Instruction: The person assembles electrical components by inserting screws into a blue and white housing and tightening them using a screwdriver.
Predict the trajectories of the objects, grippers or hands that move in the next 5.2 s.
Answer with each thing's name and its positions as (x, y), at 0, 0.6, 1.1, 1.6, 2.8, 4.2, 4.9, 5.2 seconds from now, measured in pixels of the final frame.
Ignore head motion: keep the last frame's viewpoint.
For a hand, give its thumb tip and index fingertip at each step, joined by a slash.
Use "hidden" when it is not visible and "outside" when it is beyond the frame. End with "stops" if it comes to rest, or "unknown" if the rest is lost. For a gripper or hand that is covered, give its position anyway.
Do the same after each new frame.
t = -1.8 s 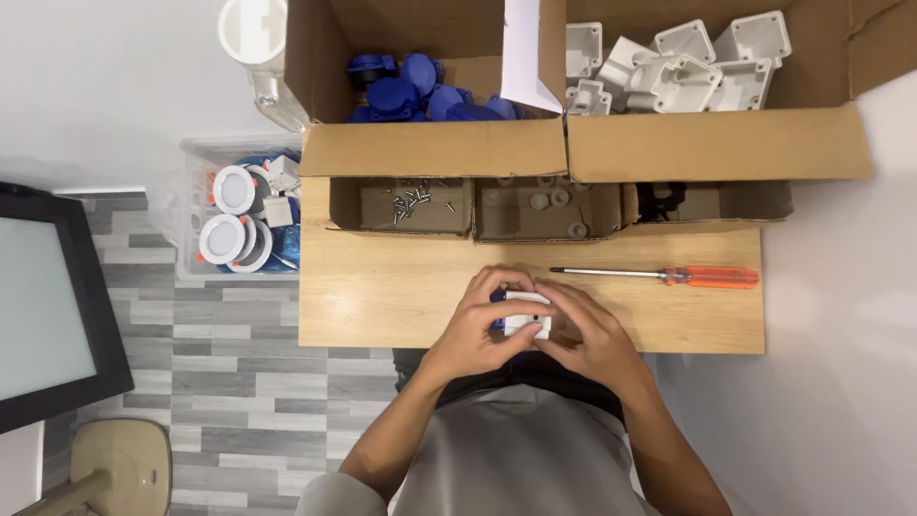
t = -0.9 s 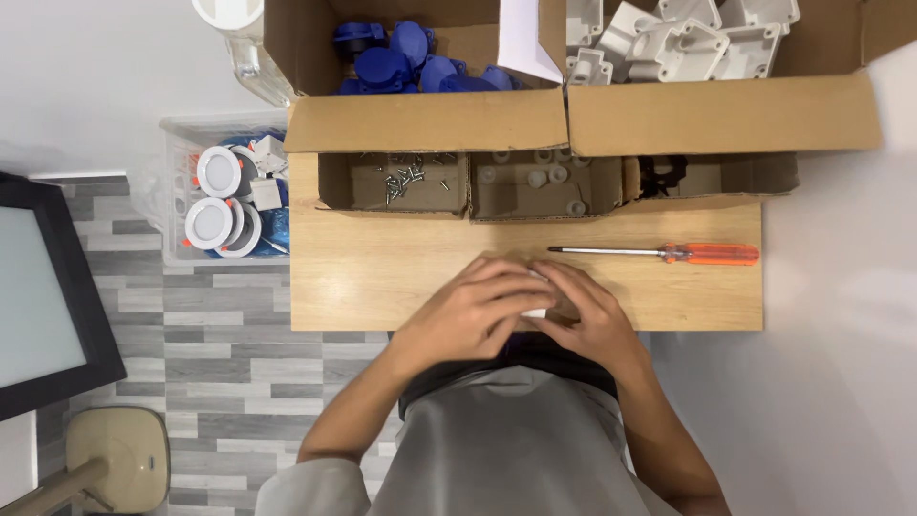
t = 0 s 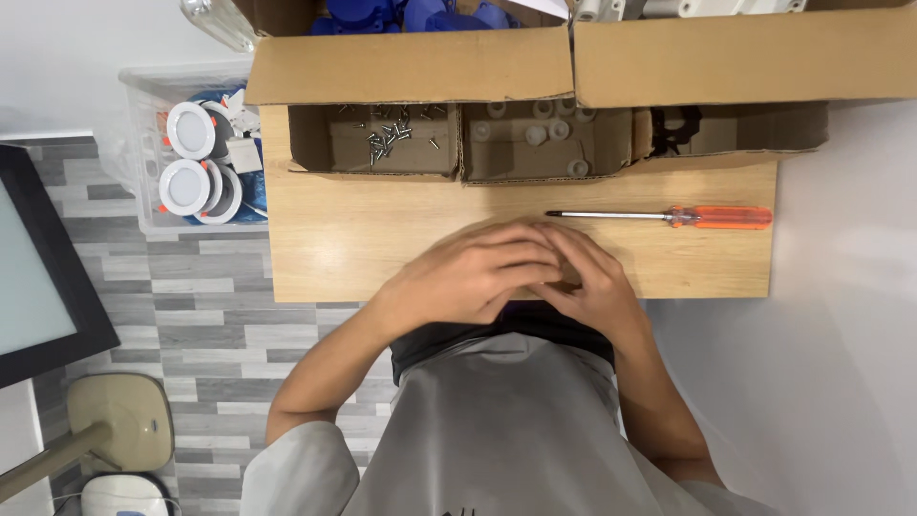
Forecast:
blue and white socket housing: (535, 274) (532, 257) (520, 257) (519, 258) (488, 246) stops
orange-handled screwdriver: (672, 216) (672, 216) (672, 216) (672, 216) (668, 220) (635, 284) (631, 285) (627, 285)
white plastic threaded cap: hidden (531, 259) hidden hidden (496, 160) stops
left hand: (530, 269)/(565, 276) (568, 266)/(531, 245) (509, 203)/(528, 216) (509, 171)/(512, 172) (466, 274)/(511, 224) (518, 276)/(489, 229) stops
right hand: (522, 274)/(539, 224) (519, 279)/(537, 228) (528, 277)/(541, 228) (525, 282)/(539, 228) (708, 231)/(710, 221) (698, 286)/(695, 280) (678, 304)/(685, 281) (671, 319)/(670, 270)

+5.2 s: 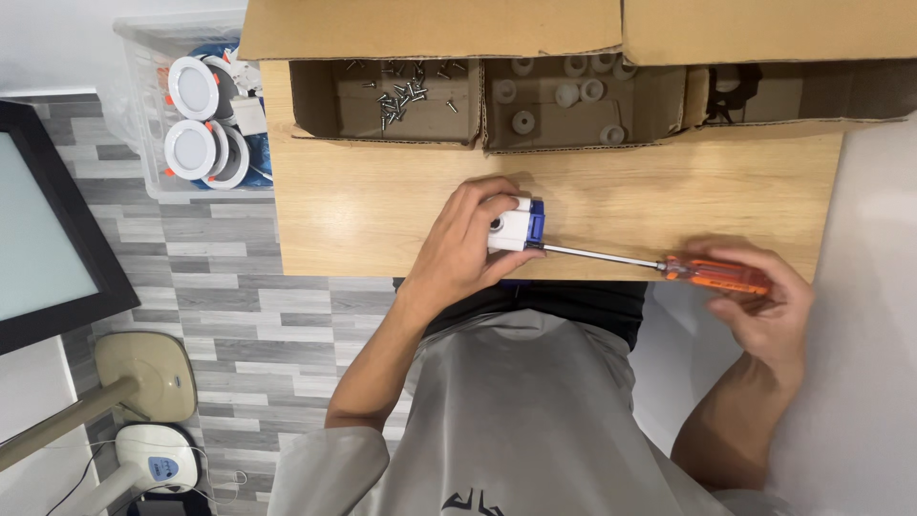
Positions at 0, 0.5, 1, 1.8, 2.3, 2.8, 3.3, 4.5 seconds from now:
left hand: (544, 254)/(516, 201) (545, 254)/(515, 201) (545, 255)/(516, 201) (545, 254)/(516, 202) (535, 247)/(516, 203) (529, 243)/(515, 201) stops
right hand: (711, 305)/(714, 250) (711, 285)/(722, 267) (720, 268)/(715, 256) (703, 288)/(721, 275) (715, 278)/(717, 264) (740, 253)/(709, 270) (719, 305)/(745, 289) (713, 298)/(732, 288)

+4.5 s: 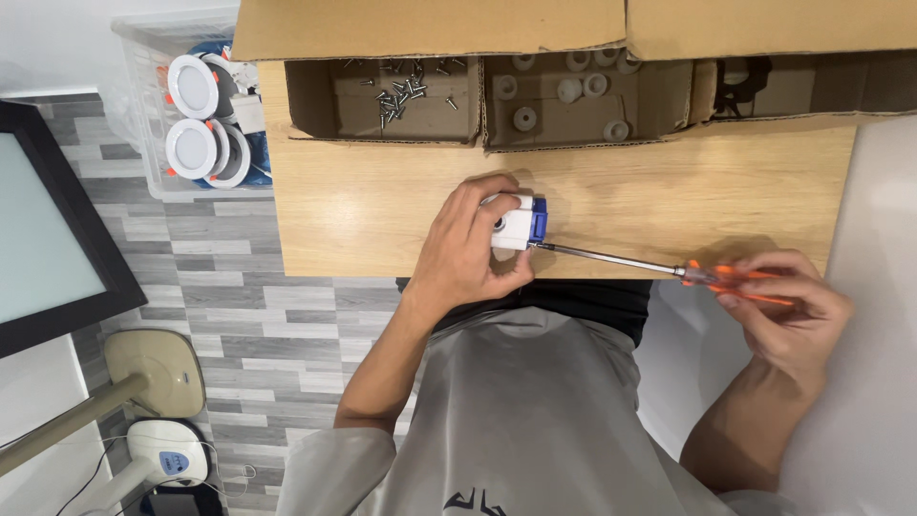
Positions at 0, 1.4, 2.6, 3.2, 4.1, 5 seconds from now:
orange-handled screwdriver: (678, 271) (700, 276) (694, 262) (678, 258) (664, 268) (668, 268)
small metal screw: (533, 245) (478, 179) hidden hidden hidden hidden
left hand: (528, 245)/(516, 202) (489, 180)/(469, 195) (521, 235)/(524, 224) (522, 243)/(536, 216) (538, 246)/(540, 218) (534, 245)/(538, 218)
right hand: (720, 298)/(740, 289) (747, 305)/(771, 308) (785, 280)/(791, 268) (763, 275)/(770, 262) (733, 274)/(711, 256) (726, 276)/(726, 264)

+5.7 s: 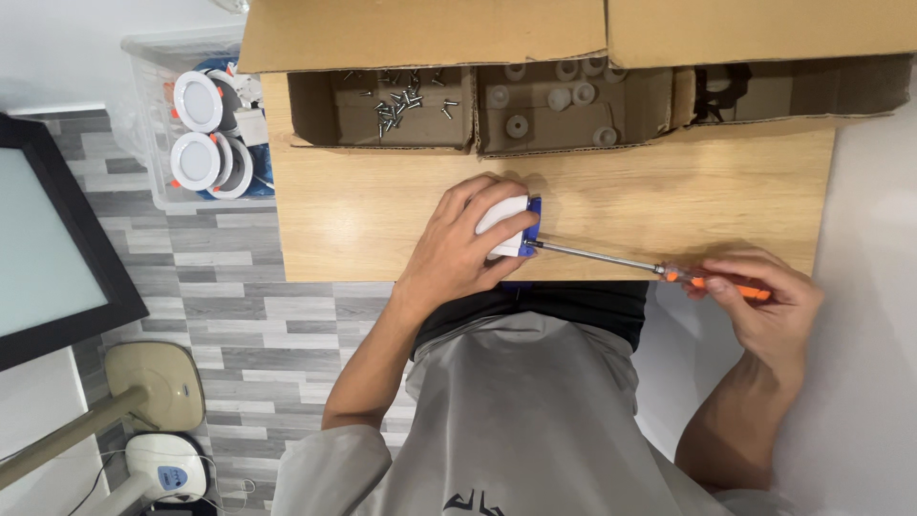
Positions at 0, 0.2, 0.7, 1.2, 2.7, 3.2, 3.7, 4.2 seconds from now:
orange-handled screwdriver: (658, 268) (658, 267) (658, 273) (658, 269) (665, 266) (666, 265) (678, 267) (689, 261)
small metal screw: hidden hidden hidden hidden (528, 242) (527, 243) (531, 242) (437, 134)
left hand: (528, 246)/(531, 218) (527, 246)/(530, 219) (528, 244)/(531, 218) (530, 245)/(531, 218) (524, 241)/(531, 215) (523, 242)/(530, 216) (532, 242)/(531, 237) (440, 145)/(422, 130)
right hand: (705, 279)/(710, 264) (702, 292)/(716, 275) (713, 274)/(708, 266) (721, 256)/(699, 264) (709, 300)/(718, 250) (708, 292)/(725, 276) (719, 291)/(736, 300) (732, 287)/(753, 293)

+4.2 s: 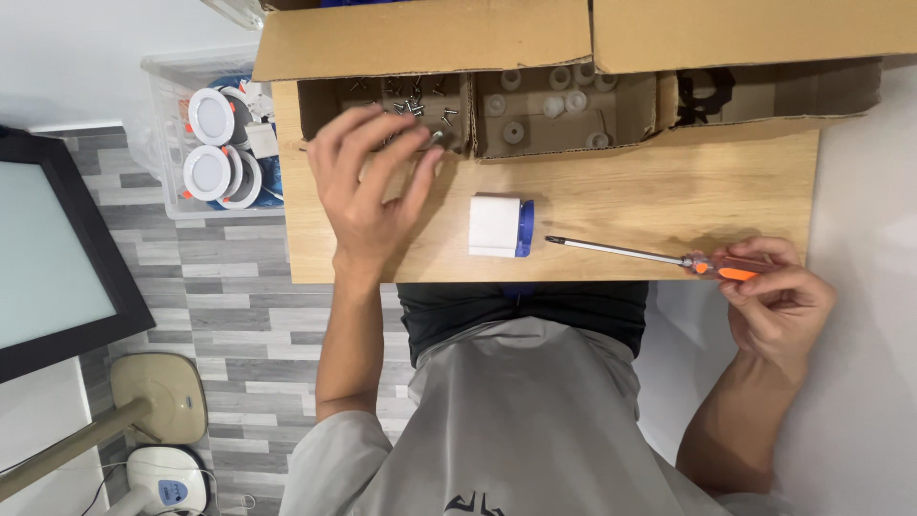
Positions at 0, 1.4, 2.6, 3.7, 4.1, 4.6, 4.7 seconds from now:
orange-handled screwdriver: (682, 261) (670, 275) (655, 281) stops
left hand: (441, 146)/(423, 132) (530, 261)/(517, 247) (522, 260)/(529, 242) stops
right hand: (725, 285)/(744, 291) (752, 286)/(754, 273) (705, 296)/(711, 274) (735, 263)/(706, 262) (707, 285)/(713, 273) (715, 268)/(703, 269) (707, 278)/(708, 264)

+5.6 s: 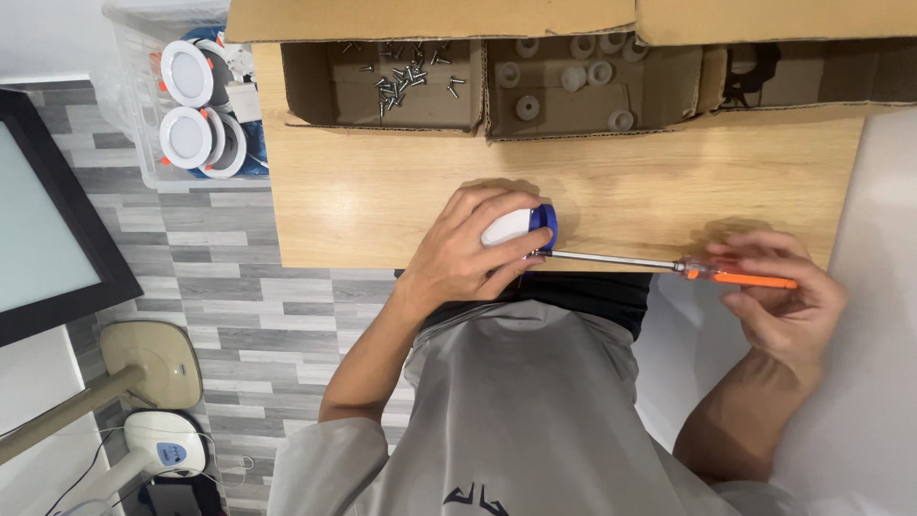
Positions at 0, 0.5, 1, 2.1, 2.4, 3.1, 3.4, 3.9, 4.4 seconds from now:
orange-handled screwdriver: (676, 267) (676, 267) (675, 268) (678, 267) (677, 268) (674, 267) (677, 268) (682, 275) (699, 280)
small metal screw: hidden hidden hidden hidden hidden (531, 252) (530, 251) (536, 252) (551, 251)
right hand: (724, 298)/(744, 264) (718, 284)/(736, 274) (726, 276)/(727, 263) (754, 288)/(735, 248) (729, 278)/(736, 265) (733, 266)/(727, 253) (725, 285)/(743, 276) (725, 307)/(739, 321) (742, 315)/(760, 338)

